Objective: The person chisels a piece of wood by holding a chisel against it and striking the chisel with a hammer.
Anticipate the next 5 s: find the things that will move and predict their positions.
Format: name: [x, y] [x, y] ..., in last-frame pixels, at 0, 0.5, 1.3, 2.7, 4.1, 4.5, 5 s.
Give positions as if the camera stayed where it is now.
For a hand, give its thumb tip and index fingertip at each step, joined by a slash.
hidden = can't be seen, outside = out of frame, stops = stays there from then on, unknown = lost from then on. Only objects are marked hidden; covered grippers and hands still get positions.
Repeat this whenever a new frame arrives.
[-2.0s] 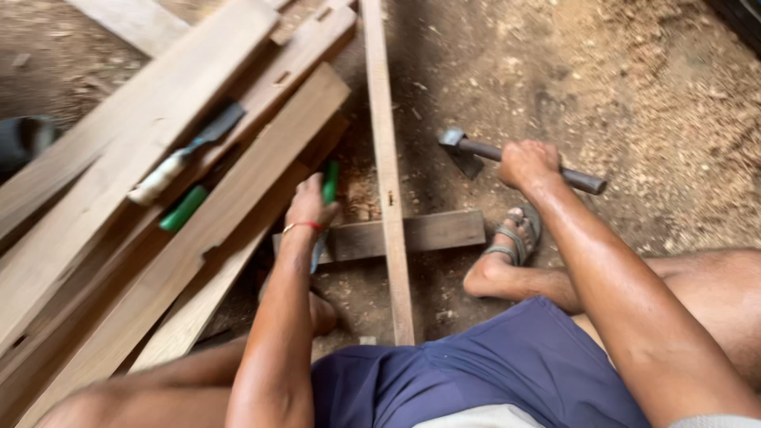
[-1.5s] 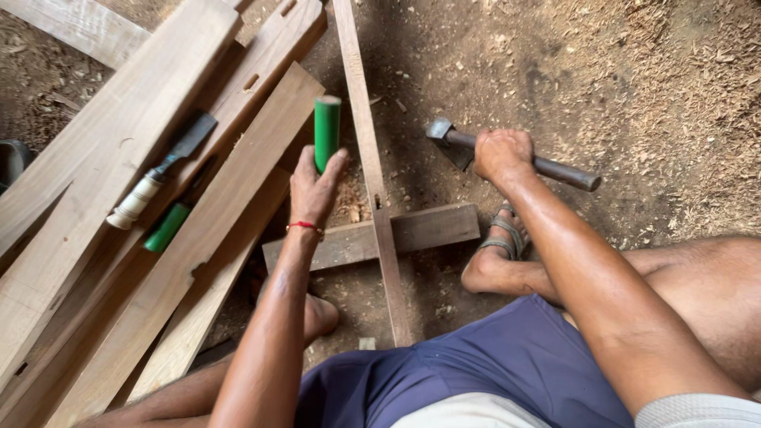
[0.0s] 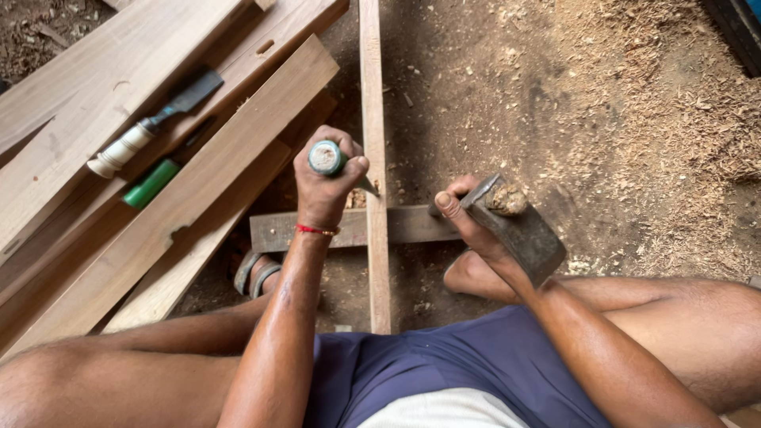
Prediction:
green-handled chisel: [339, 169] [354, 181] [367, 193] [352, 114] [347, 167] [340, 151] [342, 143]
adze-style hammer with wooden handle: [493, 216] [488, 168] [462, 189] [482, 218] [488, 196] [485, 192] [488, 189]
left hand: [366, 158]/[352, 152] [386, 181]/[381, 154] [405, 194]/[397, 171] [371, 125]/[365, 74] [369, 178]/[364, 163] [370, 152]/[357, 135] [367, 147]/[358, 132]
right hand: [435, 200]/[442, 208] [462, 175]/[467, 160] [464, 202]/[462, 198] [423, 215]/[427, 202] [433, 199]/[434, 195] stops

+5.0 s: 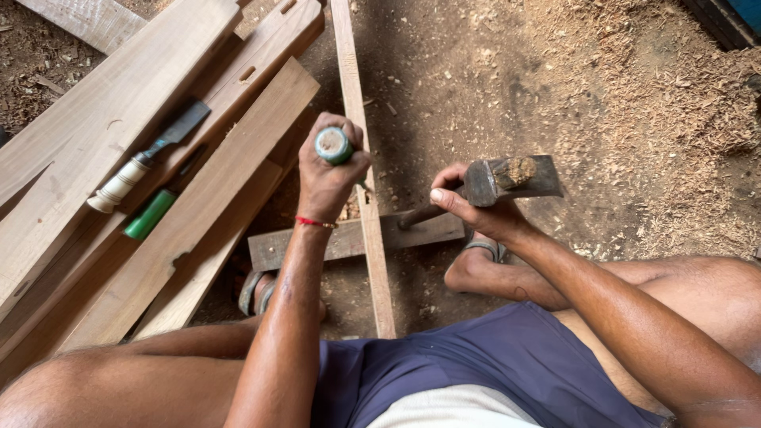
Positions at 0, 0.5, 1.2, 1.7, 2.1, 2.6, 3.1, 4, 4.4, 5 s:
green-handled chisel: [340, 155] [371, 137] [374, 152] [374, 183] [374, 191] [380, 191] [378, 197] [374, 177] [378, 180] [363, 120]
adze-style hammer with wooden handle: [484, 187] [479, 185] [490, 173] [465, 161] [442, 162] [444, 159] [438, 164] [448, 168] [453, 173] [489, 199]
left hand: [365, 156]/[355, 142] [390, 121]/[386, 97] [393, 166]/[396, 143] [402, 196]/[405, 167] [407, 202]/[403, 182] [402, 207]/[406, 189] [412, 202]/[414, 187] [398, 190]/[405, 172] [406, 187]/[403, 166] [384, 104]/[372, 107]
right hand: [434, 199]/[434, 194] [431, 198]/[432, 190] [431, 187]/[438, 189] [446, 176]/[443, 173] [438, 190]/[437, 178] [443, 189]/[453, 185] [440, 192]/[441, 188] [442, 176]/[439, 169] [434, 183]/[439, 183] [428, 203]/[430, 200]

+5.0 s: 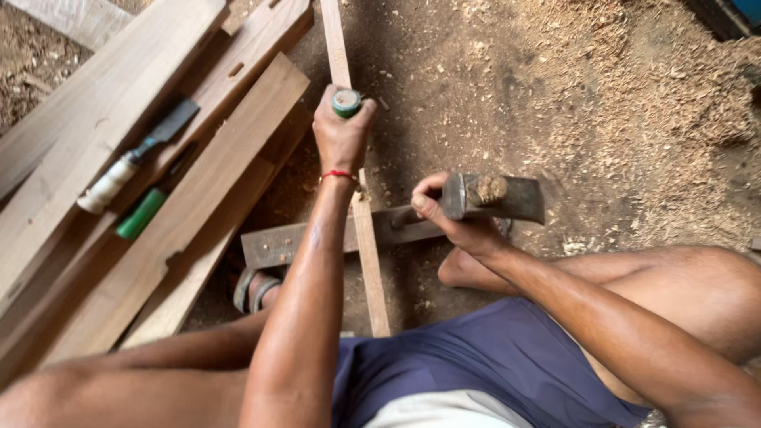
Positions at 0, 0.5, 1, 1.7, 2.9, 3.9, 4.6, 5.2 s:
green-handled chisel: [347, 119] [350, 131] [339, 123] [337, 147] [363, 250] [362, 247] stops
adze-style hammer with wooden handle: [473, 200] [461, 197] [458, 188] [467, 192] [450, 202] [451, 216] [477, 261] [429, 276]
left hand: [369, 103]/[356, 106] [365, 91]/[357, 89] [352, 65]/[350, 78] [374, 141]/[352, 140] [387, 284]/[385, 266] [382, 280]/[380, 260] [381, 279]/[383, 260] [382, 270]/[380, 252]
right hand: [412, 205]/[415, 201] [404, 201]/[406, 200] [404, 210]/[407, 207] [410, 208]/[413, 202] [396, 209]/[402, 204] [395, 219]/[404, 210] [416, 250]/[423, 230] [418, 254]/[417, 243]

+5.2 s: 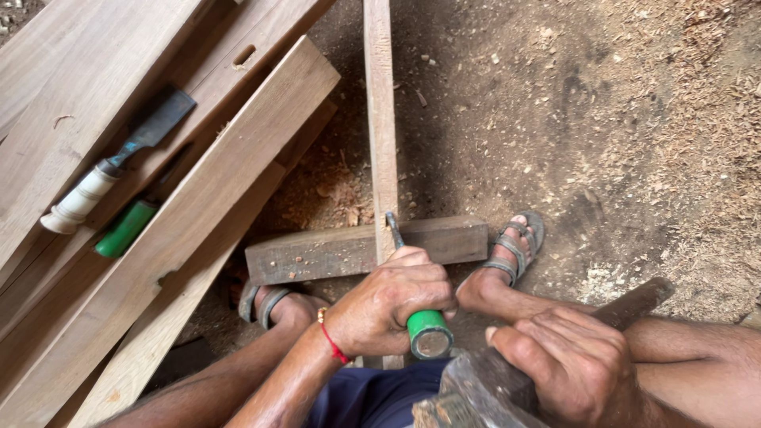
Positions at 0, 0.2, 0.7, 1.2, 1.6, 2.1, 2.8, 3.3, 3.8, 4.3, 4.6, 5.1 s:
green-handled chisel: [416, 295] [410, 290] [404, 258] [416, 240] [405, 259] [403, 242] [407, 232] [416, 231] [410, 225] [418, 219] [411, 225] [403, 239]
adze-style hammer with wooden handle: [517, 380] [500, 367] [572, 357] [617, 315] [544, 285] [543, 290] [711, 340] [714, 356] [681, 342] [643, 318] [514, 265] [502, 264]
left hand: [439, 334]/[441, 316] [445, 329]/[441, 308] [414, 271]/[419, 255] [424, 268]/[434, 257] [430, 278]/[444, 257] [420, 264]/[418, 256] [420, 261]/[428, 241] [429, 259]/[439, 240] [411, 253]/[425, 235] [415, 251]/[437, 230] [424, 255]/[445, 228] [414, 270]/[454, 238]
right hand: [497, 337]/[502, 329] [479, 341]/[497, 321] [510, 400]/[525, 354] [542, 322]/[563, 292] [511, 304]/[518, 288] [512, 308]/[516, 300] [564, 280]/[568, 269] [570, 297]/[573, 286] [572, 304]/[574, 296] [567, 306]/[566, 296] [500, 284]/[491, 268] [486, 281]/[490, 263]

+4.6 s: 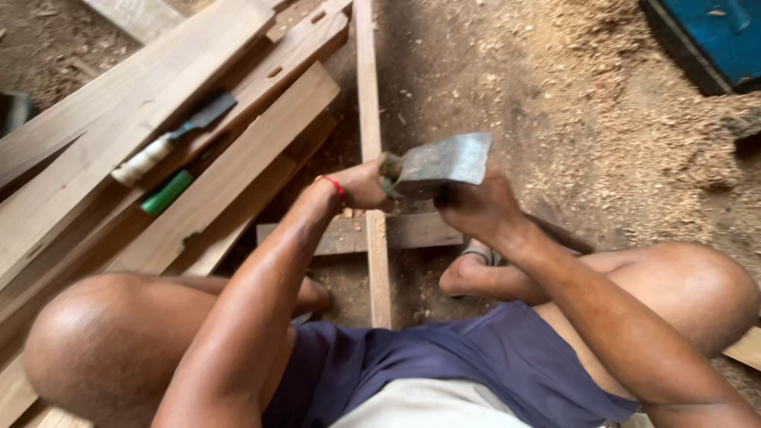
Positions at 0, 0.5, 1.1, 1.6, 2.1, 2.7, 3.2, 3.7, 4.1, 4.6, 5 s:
green-handled chisel: [386, 183] [379, 186] [386, 203] [387, 198] [384, 68] [323, 185] [322, 191] [321, 188] [327, 185] [310, 199] [340, 201]
adze-style hammer with wooden handle: [446, 172] [441, 178] [463, 187] [481, 203] [485, 178] [480, 178] [481, 173] [478, 172] [458, 133] [355, 166] [382, 171]
left hand: [397, 207]/[411, 187] [388, 211]/[416, 188] [416, 212]/[401, 190] [409, 178]/[401, 177] [415, 27]/[397, 33] [321, 195]/[296, 178] [321, 203]/[298, 187] [330, 201]/[308, 185] [341, 201]/[325, 182] [344, 192]/[320, 161] [366, 206]/[359, 185]
right hand: [440, 190]/[432, 176] [432, 193]/[433, 180] [428, 195]/[437, 186] [427, 199]/[429, 199] [435, 179]/[436, 183] [429, 182]/[432, 183] [429, 180]/[432, 181] [424, 183]/[429, 182] [393, 178]/[401, 159] [386, 182]/[381, 166] [397, 193]/[401, 179]

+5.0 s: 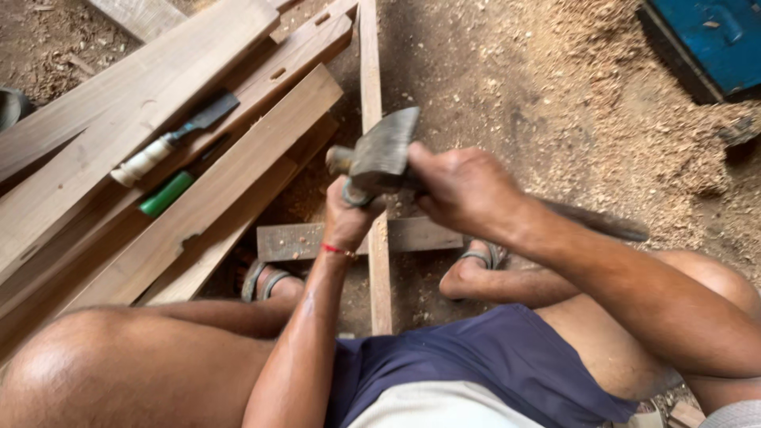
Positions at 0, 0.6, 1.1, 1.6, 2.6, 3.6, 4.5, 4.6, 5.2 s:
green-handled chisel: [356, 194] [366, 194] hidden hidden [428, 113] [464, 164] [457, 158] [454, 160] [429, 154]
adze-style hammer with wooden handle: [404, 166] [444, 180] [455, 191] [454, 204] [576, 215] [662, 186] [575, 163] [532, 160] [536, 154]
left hand: [381, 199]/[376, 177] [398, 184]/[393, 167] [407, 188]/[403, 168] [408, 182]/[402, 169] [445, 137]/[452, 106] [468, 184]/[494, 161] [460, 179]/[492, 154] [456, 180]/[482, 164] [428, 178]/[457, 157]
right hand: [419, 189]/[423, 175] [444, 202]/[445, 187] [447, 225]/[449, 193] [447, 215]/[453, 202] [505, 193]/[506, 192] [593, 162]/[605, 168] [527, 160]/[531, 152] [506, 170]/[510, 159] [497, 162]/[503, 152]

